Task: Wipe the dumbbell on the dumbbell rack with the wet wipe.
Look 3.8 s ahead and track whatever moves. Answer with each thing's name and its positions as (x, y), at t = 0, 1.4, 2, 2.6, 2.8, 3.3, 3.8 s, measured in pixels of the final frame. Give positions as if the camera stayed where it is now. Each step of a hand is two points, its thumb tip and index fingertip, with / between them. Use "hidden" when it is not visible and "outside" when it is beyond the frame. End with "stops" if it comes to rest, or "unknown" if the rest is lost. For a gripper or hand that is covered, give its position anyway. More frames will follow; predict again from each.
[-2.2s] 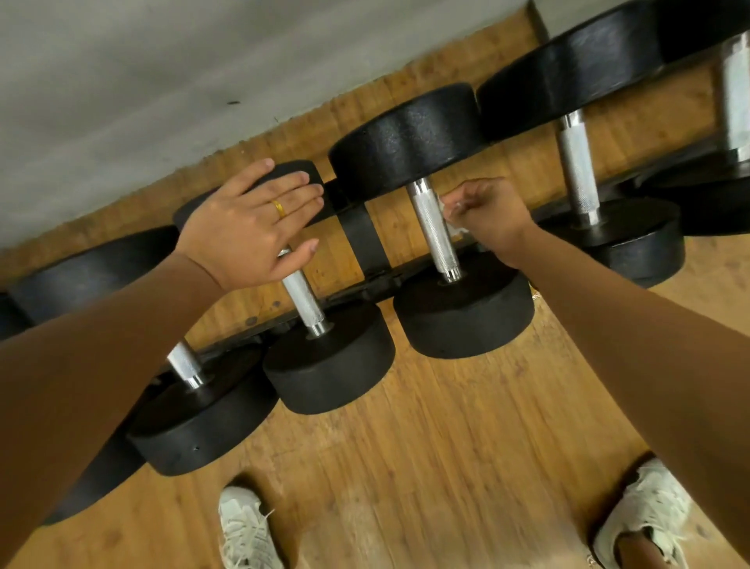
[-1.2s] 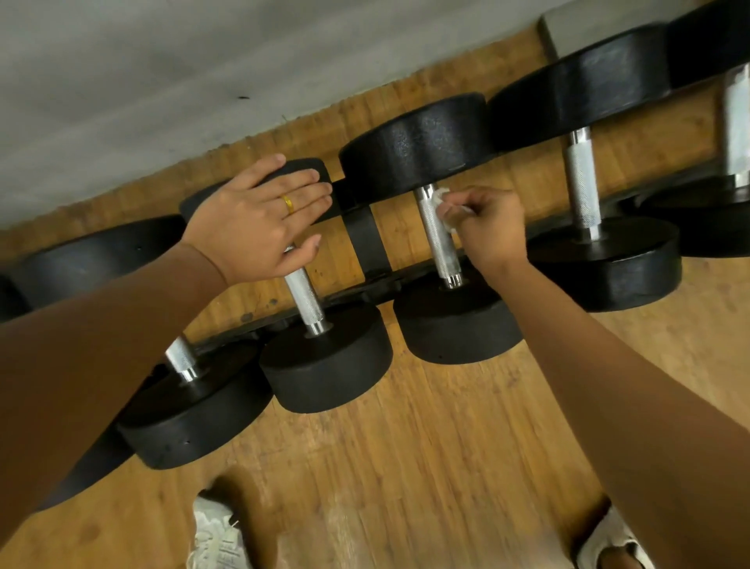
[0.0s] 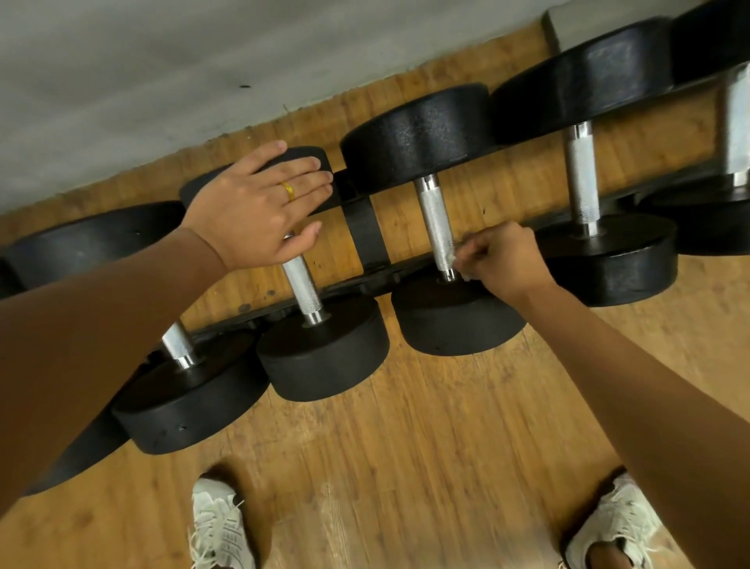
small white wet wipe: (458, 266) (442, 193) (453, 241) (427, 198) (428, 195) (438, 237) (423, 223)
right hand: (459, 255)/(457, 260) (444, 197)/(436, 185) (458, 245)/(455, 231) (431, 203)/(430, 196) (435, 197)/(435, 196) (436, 236)/(439, 235) (463, 238)/(423, 219)

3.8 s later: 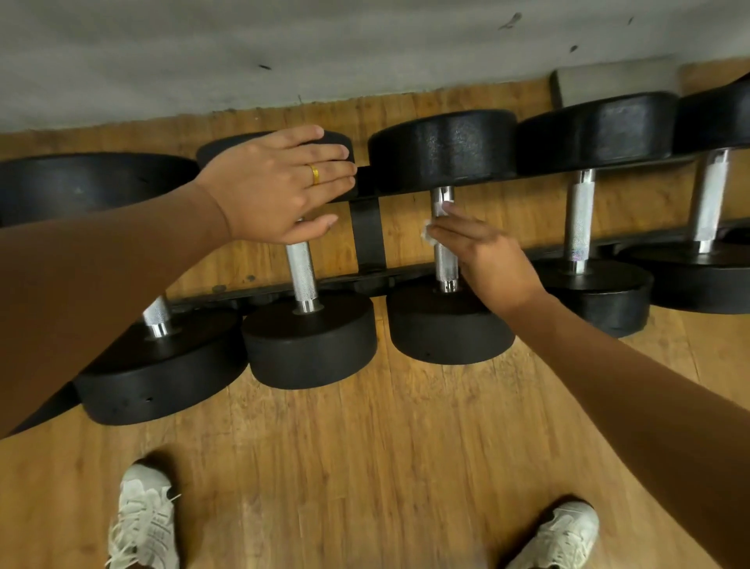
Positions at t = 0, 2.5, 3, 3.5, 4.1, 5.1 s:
small white wet wipe: (432, 232) (420, 258) hidden hidden (423, 213) (511, 290)
right hand: (467, 254)/(434, 228) (449, 279)/(422, 266) (465, 278)/(414, 260) (445, 248)/(411, 220) (470, 255)/(420, 234) (515, 315)/(518, 279)

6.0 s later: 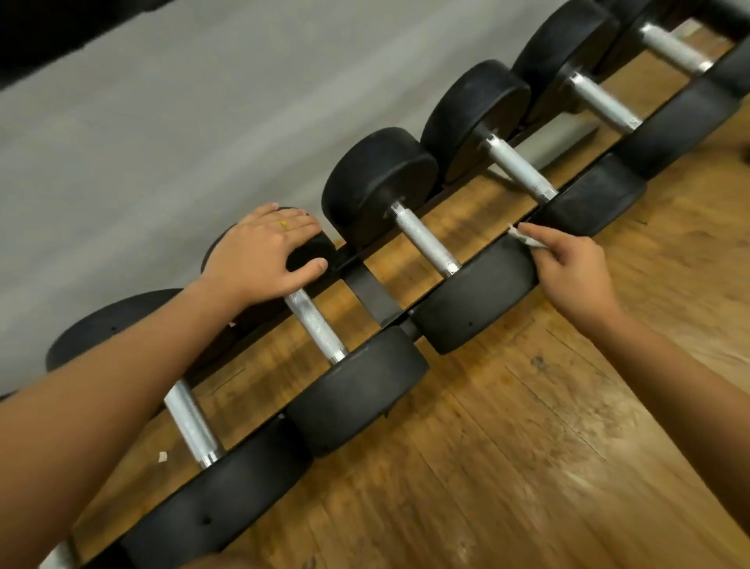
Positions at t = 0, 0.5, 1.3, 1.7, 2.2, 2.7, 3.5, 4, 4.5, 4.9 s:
small white wet wipe: (524, 237) (526, 247) (524, 241) (513, 239) (508, 250) (507, 250) (484, 252) (447, 274) (437, 280) (428, 315)
left hand: (325, 259)/(316, 228) (322, 254)/(314, 232) (320, 249)/(314, 230) (322, 249)/(314, 229) (321, 248)/(315, 229) (319, 248)/(314, 228) stops
right hand: (541, 245)/(521, 224) (536, 258)/(516, 237) (534, 246)/(512, 229) (529, 247)/(503, 229) (521, 260)/(498, 231) (516, 262)/(503, 222) (515, 294)/(478, 260) (508, 314)/(452, 283) (484, 325)/(439, 287) (458, 377)/(427, 324)

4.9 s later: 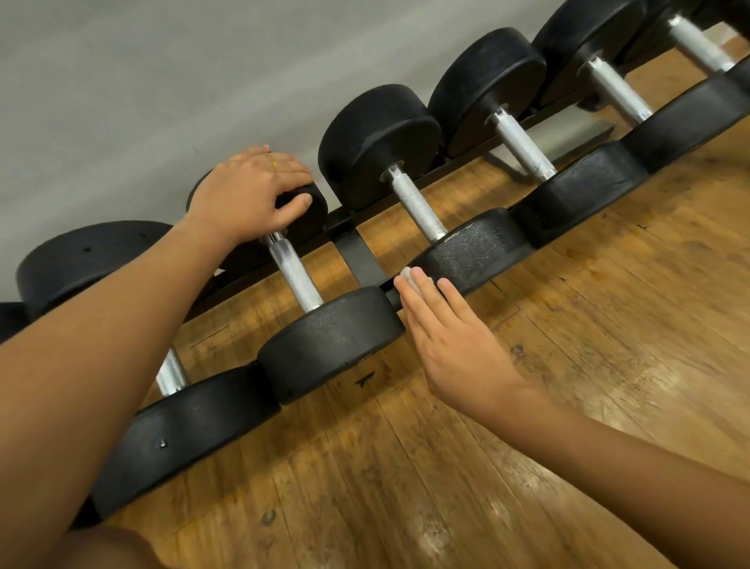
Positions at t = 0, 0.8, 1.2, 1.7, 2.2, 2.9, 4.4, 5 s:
small white wet wipe: (408, 276) (507, 227) (486, 246) (502, 214) (355, 199) (295, 167) (287, 156) (298, 162)
left hand: (306, 193)/(307, 176) (305, 197)/(305, 179) (305, 196)/(305, 180) (287, 219)/(279, 175) (130, 239)/(103, 220) (127, 242)/(102, 223) (127, 239)/(100, 206) (130, 246)/(114, 215)
right hand: (429, 338)/(407, 286) (482, 249)/(507, 200) (488, 264)/(483, 223) (504, 221)/(497, 191) (354, 200)/(340, 173) (295, 167)/(294, 147) (280, 154)/(286, 143) (291, 166)/(294, 165)

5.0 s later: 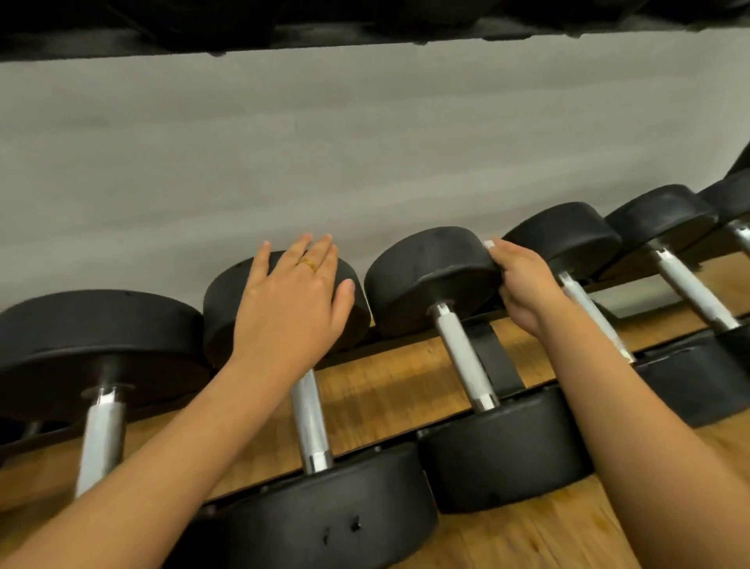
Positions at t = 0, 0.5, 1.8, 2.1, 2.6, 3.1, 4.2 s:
small white wet wipe: (489, 245) (481, 236) (470, 238) (450, 242) (389, 251) (380, 288) (421, 262)
right hand: (488, 246)/(476, 247) (491, 240)/(483, 220) (480, 244)/(470, 226) (464, 247)/(454, 231) (395, 245)/(384, 242) (379, 277)/(373, 282) (438, 269)/(425, 256)

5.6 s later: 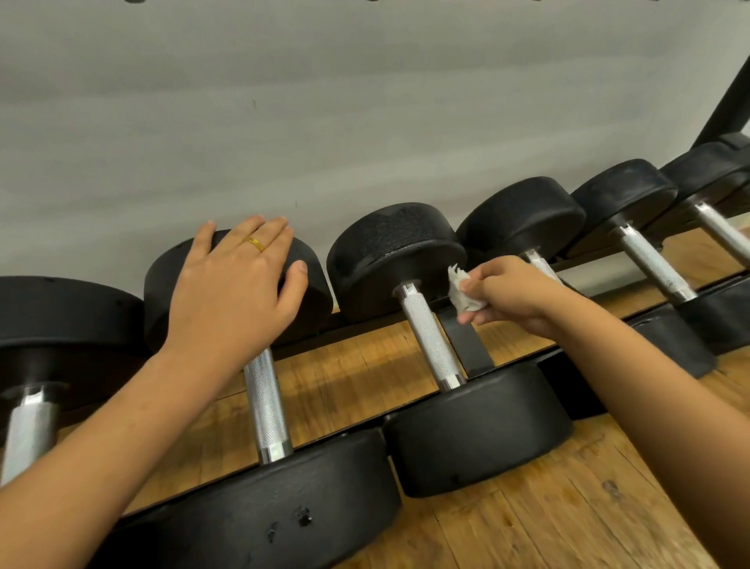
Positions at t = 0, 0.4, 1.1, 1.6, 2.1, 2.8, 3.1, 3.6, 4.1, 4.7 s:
small white wet wipe: (462, 291) (437, 305) (437, 307) (447, 319) (436, 301) (465, 348) (473, 364) (442, 317) (461, 358) (430, 292)
right hand: (464, 284)/(459, 291) (426, 296)/(417, 307) (432, 306)/(424, 309) (437, 313)/(433, 319) (427, 296)/(422, 299) (458, 346)/(450, 345) (471, 369)/(464, 367) (441, 324)/(427, 316) (457, 356)/(445, 354) (432, 290)/(428, 280)

